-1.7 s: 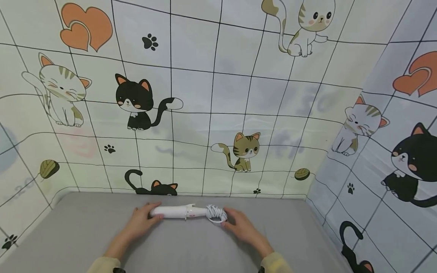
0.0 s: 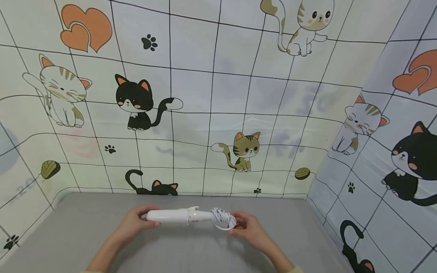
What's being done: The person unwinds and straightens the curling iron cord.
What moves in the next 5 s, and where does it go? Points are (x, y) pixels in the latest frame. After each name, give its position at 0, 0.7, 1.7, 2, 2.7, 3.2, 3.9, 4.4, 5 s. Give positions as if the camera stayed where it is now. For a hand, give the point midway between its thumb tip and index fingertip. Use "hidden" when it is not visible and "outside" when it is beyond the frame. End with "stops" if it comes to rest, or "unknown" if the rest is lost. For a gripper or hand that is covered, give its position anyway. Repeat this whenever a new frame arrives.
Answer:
white curling iron with cord: (189, 216) (191, 217) (192, 219) (192, 221) (192, 226) stops
left hand: (163, 217) (166, 214) (170, 220) (169, 222) (169, 227) (171, 225) (175, 229) stops
right hand: (231, 223) (235, 223) (239, 218) (241, 217) (241, 222) stops

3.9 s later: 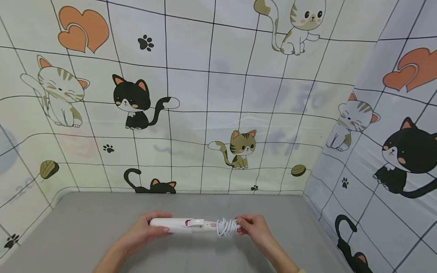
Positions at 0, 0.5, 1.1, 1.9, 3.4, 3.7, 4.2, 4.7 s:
white curling iron with cord: (193, 226) (191, 227) (192, 224) (190, 226) (191, 225) (190, 226) (190, 233) (188, 238)
left hand: (173, 226) (170, 227) (170, 226) (170, 227) (170, 227) (169, 227) (167, 232) (166, 235)
right hand: (239, 220) (238, 222) (238, 219) (236, 221) (239, 218) (241, 211) (228, 224) (227, 228)

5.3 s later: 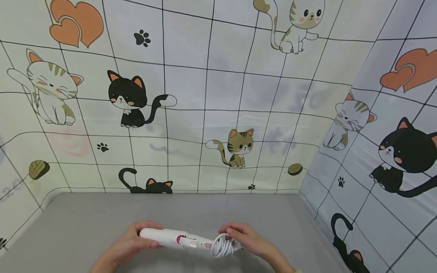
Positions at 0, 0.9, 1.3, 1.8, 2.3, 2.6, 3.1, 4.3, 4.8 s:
white curling iron with cord: (186, 240) (188, 233) (185, 226) (181, 224) (183, 225) (184, 226) (184, 227) (183, 233) (177, 230)
left hand: (163, 237) (166, 234) (164, 230) (159, 227) (160, 228) (162, 229) (162, 230) (160, 235) (154, 234)
right hand: (226, 232) (233, 231) (238, 233) (248, 232) (251, 233) (245, 228) (234, 216) (236, 227) (251, 222)

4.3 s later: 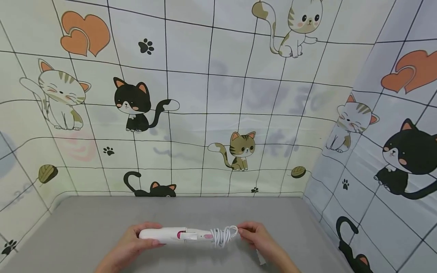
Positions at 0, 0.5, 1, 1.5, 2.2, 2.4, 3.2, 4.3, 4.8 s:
white curling iron with cord: (186, 236) (180, 232) (181, 233) (181, 234) (178, 233) (178, 233) (176, 230) (172, 230) (172, 227)
left hand: (163, 237) (158, 236) (159, 236) (159, 236) (156, 235) (156, 235) (153, 233) (150, 233) (149, 229)
right hand: (239, 230) (254, 225) (261, 227) (262, 227) (244, 222) (240, 227) (236, 236) (256, 230) (253, 232)

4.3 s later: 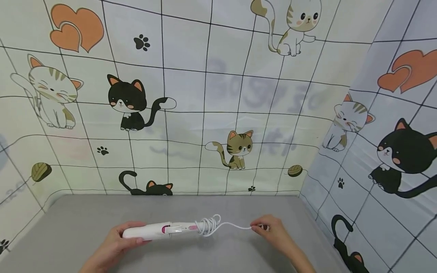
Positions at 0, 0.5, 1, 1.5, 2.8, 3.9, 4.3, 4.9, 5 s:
right hand: (254, 227) (251, 229) (242, 229) (233, 233) (256, 227) (248, 215) (236, 215) (230, 225) (231, 225)

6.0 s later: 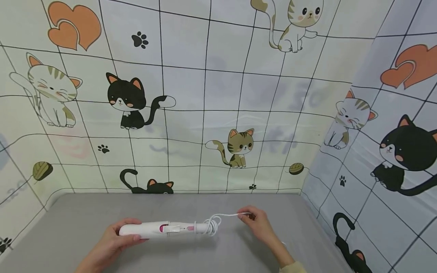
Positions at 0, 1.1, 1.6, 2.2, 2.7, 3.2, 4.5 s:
right hand: (241, 214) (254, 216) (249, 212) (233, 205) (218, 215) (217, 223) (243, 213)

